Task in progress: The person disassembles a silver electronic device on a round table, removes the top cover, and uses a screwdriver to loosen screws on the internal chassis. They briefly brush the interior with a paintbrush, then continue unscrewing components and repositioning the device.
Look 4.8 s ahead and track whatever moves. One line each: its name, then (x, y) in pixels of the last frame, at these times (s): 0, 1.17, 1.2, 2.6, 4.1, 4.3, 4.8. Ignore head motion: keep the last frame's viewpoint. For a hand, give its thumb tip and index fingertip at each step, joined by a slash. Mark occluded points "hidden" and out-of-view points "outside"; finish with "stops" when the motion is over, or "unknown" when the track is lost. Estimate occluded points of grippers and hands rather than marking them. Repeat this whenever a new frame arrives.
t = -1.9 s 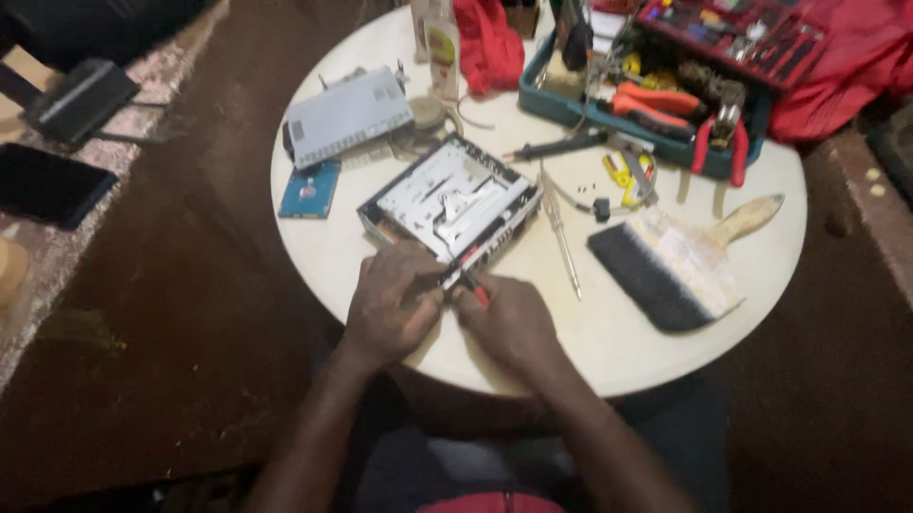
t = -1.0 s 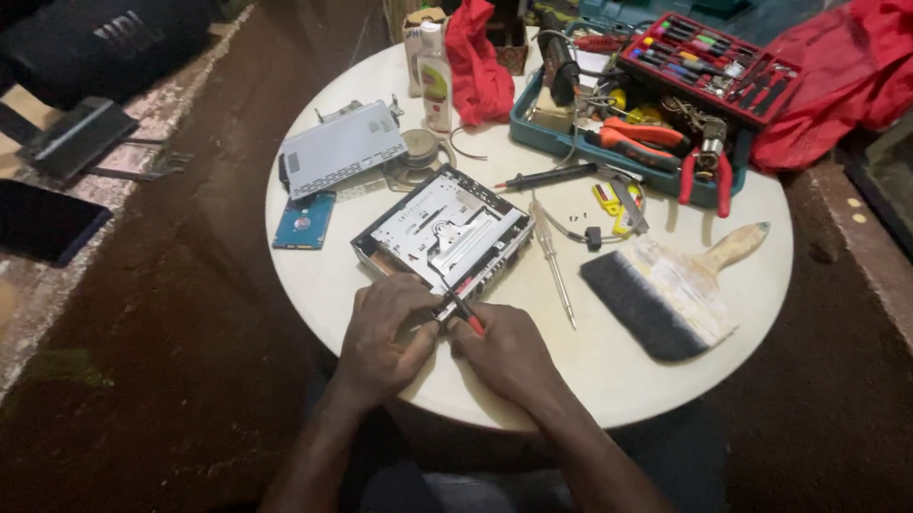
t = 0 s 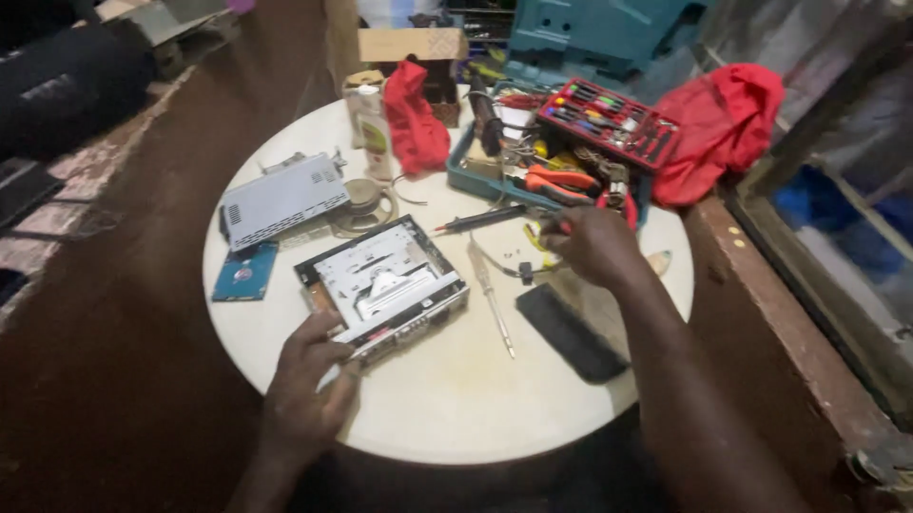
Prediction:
silver car stereo chassis: (381, 289) (388, 272) (389, 272) (397, 293) (392, 292) (385, 297) (382, 295)
small red and black screwdriver: (559, 227) (489, 342) (489, 341) (498, 350) (483, 342) (478, 338) (484, 328)
left hand: (351, 366)/(351, 353) (402, 323)/(401, 314) (404, 323)/(402, 315) (407, 328)/(406, 322) (414, 341)/(407, 336) (411, 341)/(414, 333) (429, 355)/(418, 274)
right hand: (539, 237)/(546, 242) (497, 353)/(481, 353) (497, 353)/(482, 351) (509, 361)/(497, 346) (493, 343)/(462, 348) (483, 336)/(465, 354) (487, 334)/(479, 361)

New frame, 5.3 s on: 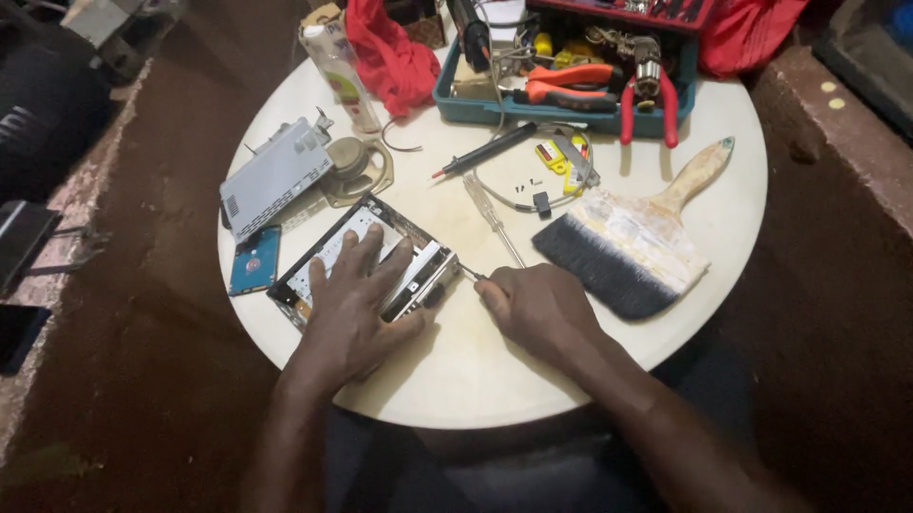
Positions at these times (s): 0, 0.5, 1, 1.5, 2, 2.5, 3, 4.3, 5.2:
silver car stereo chassis: (364, 271) (359, 273) (356, 269) (353, 268) (352, 268) (349, 269) (349, 266) (344, 268) (342, 267)
small red and black screwdriver: (484, 282) (479, 275) (476, 268) (472, 264) (470, 262) (471, 263) (474, 258) (462, 261) (470, 258)
left hand: (424, 316)/(411, 242) (418, 314)/(409, 240) (419, 313)/(408, 241) (418, 312)/(407, 241) (416, 313)/(405, 241) (411, 313)/(403, 241) stops
right hand: (482, 275)/(495, 300) (483, 255)/(482, 288) (473, 263)/(494, 287) (469, 268)/(490, 277) (468, 257)/(489, 279) (468, 255)/(488, 279) (469, 252)/(490, 270) (460, 259)/(476, 271) (475, 266)/(471, 259)

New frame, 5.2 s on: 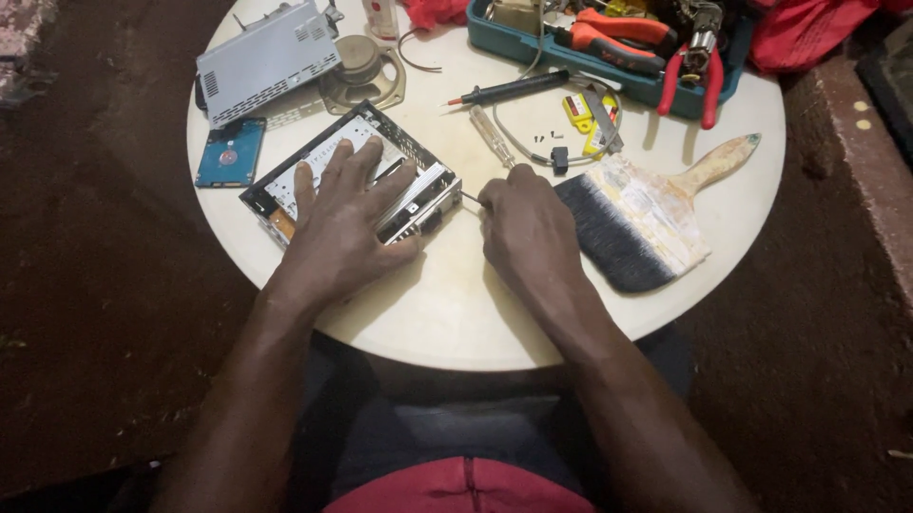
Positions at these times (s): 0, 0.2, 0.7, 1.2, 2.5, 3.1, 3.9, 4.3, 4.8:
silver car stereo chassis: (352, 182) (352, 181) (353, 181) (354, 182) (351, 186) (352, 195) (355, 189) (355, 183) (330, 168)
small red and black screwdriver: (486, 204) (486, 202) (496, 202) (494, 182) (482, 193) (562, 121) (483, 173) (489, 146) (465, 108)
left hand: (413, 248)/(415, 169) (414, 246)/(416, 168) (414, 247)/(417, 167) (411, 246)/(416, 166) (416, 240)/(411, 181) (343, 295)/(336, 265) (323, 277)/(334, 270) (304, 259)/(307, 254) (234, 203)/(238, 175)
right hand: (491, 214)/(486, 205) (485, 215)/(485, 202) (492, 206)/(491, 200) (473, 192)/(466, 186) (479, 206)/(481, 211) (553, 129)/(540, 121) (467, 179)/(449, 175) (460, 155)/(444, 148) (427, 100)/(416, 94)

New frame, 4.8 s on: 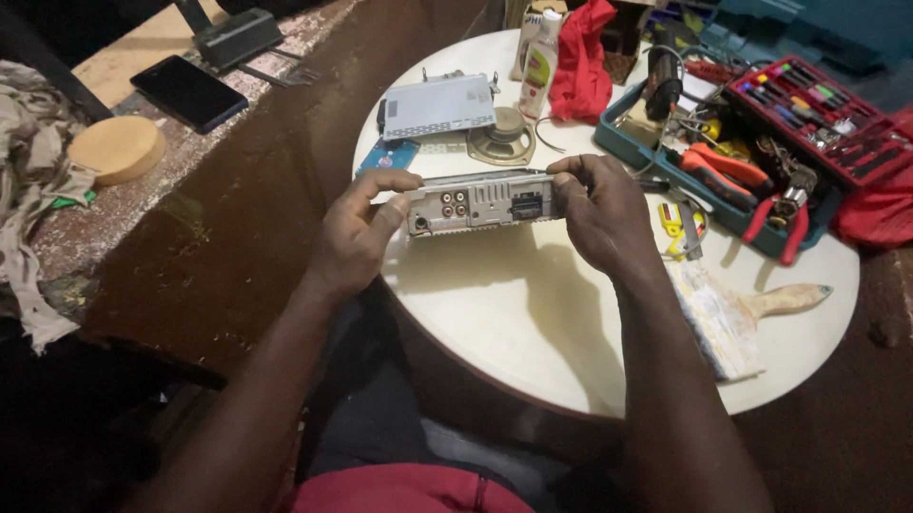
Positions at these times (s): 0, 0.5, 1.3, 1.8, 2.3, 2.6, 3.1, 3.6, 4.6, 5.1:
silver car stereo chassis: (475, 201) (483, 200) (475, 203) (469, 215) (473, 218) (480, 220) (480, 222) (482, 225) (492, 224) (492, 224)
small red and black screwdriver: (589, 192) (601, 191) (575, 282) (552, 281) (513, 248) (516, 249) (508, 250) (522, 255) (526, 251) (528, 247)
left hand: (406, 202)/(412, 184) (434, 236)/(419, 179) (441, 253)/(413, 165) (446, 264)/(434, 200) (453, 270)/(441, 203) (457, 273)/(445, 204) (460, 277)/(448, 207) (477, 286)/(465, 217) stops
right hand: (563, 177)/(554, 171) (571, 180)/(569, 168) (570, 278)/(554, 262) (559, 301)/(557, 270) (518, 263)/(513, 246) (517, 263)/(512, 249) (508, 259)/(508, 255) (522, 251)/(545, 283) (538, 267)/(544, 251) (549, 274)/(561, 257)

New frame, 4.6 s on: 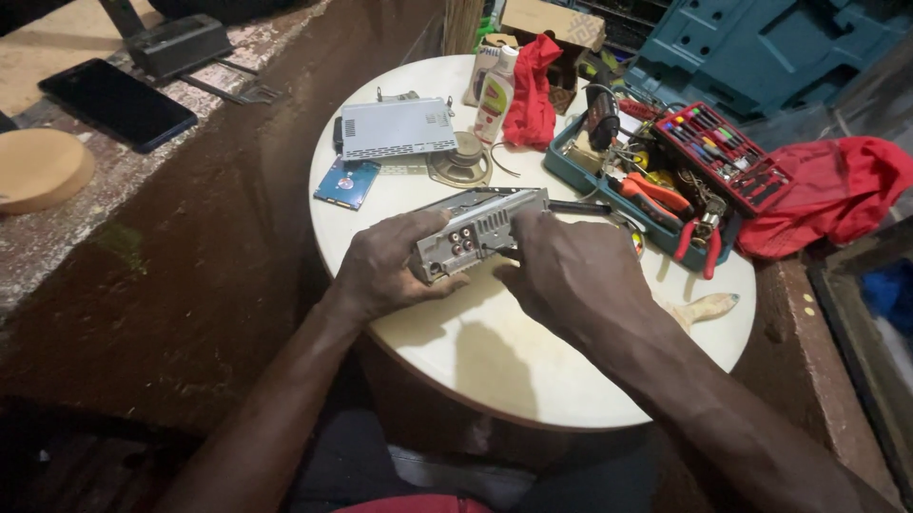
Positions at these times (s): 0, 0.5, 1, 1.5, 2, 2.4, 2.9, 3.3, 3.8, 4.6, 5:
silver car stereo chassis: (474, 229) (474, 229) (474, 226) (476, 229) (477, 230) (478, 230) (481, 231) (480, 229) (498, 223) (475, 215) (485, 230)
small red and black screwdriver: (511, 254) (510, 251) (510, 248) (510, 250) (513, 256) (512, 256) (523, 267) (548, 272) (556, 277) (533, 294) (540, 285)
left hand: (464, 283)/(446, 220) (464, 284)/(446, 219) (464, 282)/(447, 214) (463, 282)/(446, 218) (465, 285)/(451, 220) (466, 285)/(451, 220) (485, 291)/(465, 233) (488, 291)/(494, 242) (506, 304)/(539, 284) (479, 302)/(502, 283) (474, 290)/(480, 238)
right hand: (523, 269)/(527, 253) (531, 275)/(540, 259) (522, 265)/(533, 240) (510, 258)/(542, 263) (515, 253)/(530, 262) (515, 257)/(529, 263) (535, 264)/(539, 272) (530, 272)/(513, 275) (552, 259)/(521, 253) (547, 263)/(523, 238) (545, 268)/(516, 253)

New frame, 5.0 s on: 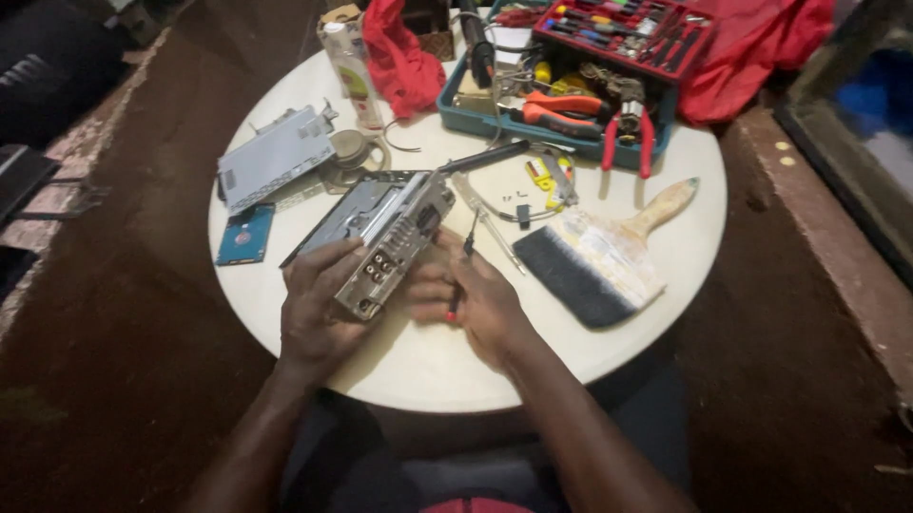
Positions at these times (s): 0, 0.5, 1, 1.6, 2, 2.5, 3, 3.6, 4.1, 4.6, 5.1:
silver car stereo chassis: (374, 238) (344, 238) (339, 238) stops
small red and black screwdriver: (462, 266) (457, 261) (400, 260) (376, 251) (382, 262) (372, 261) (351, 256) stops
left hand: (390, 302)/(362, 253) (338, 298)/(305, 243) stops
right hand: (453, 249)/(429, 242) (460, 284)/(461, 259) (396, 267)/(400, 246) (374, 259)/(385, 243) (382, 268)/(393, 248) (351, 260)/(376, 245) (346, 248)/(369, 236) (355, 264)/(350, 238) (364, 282)/(338, 222) (371, 264)/(328, 222) (377, 279)/(341, 249)

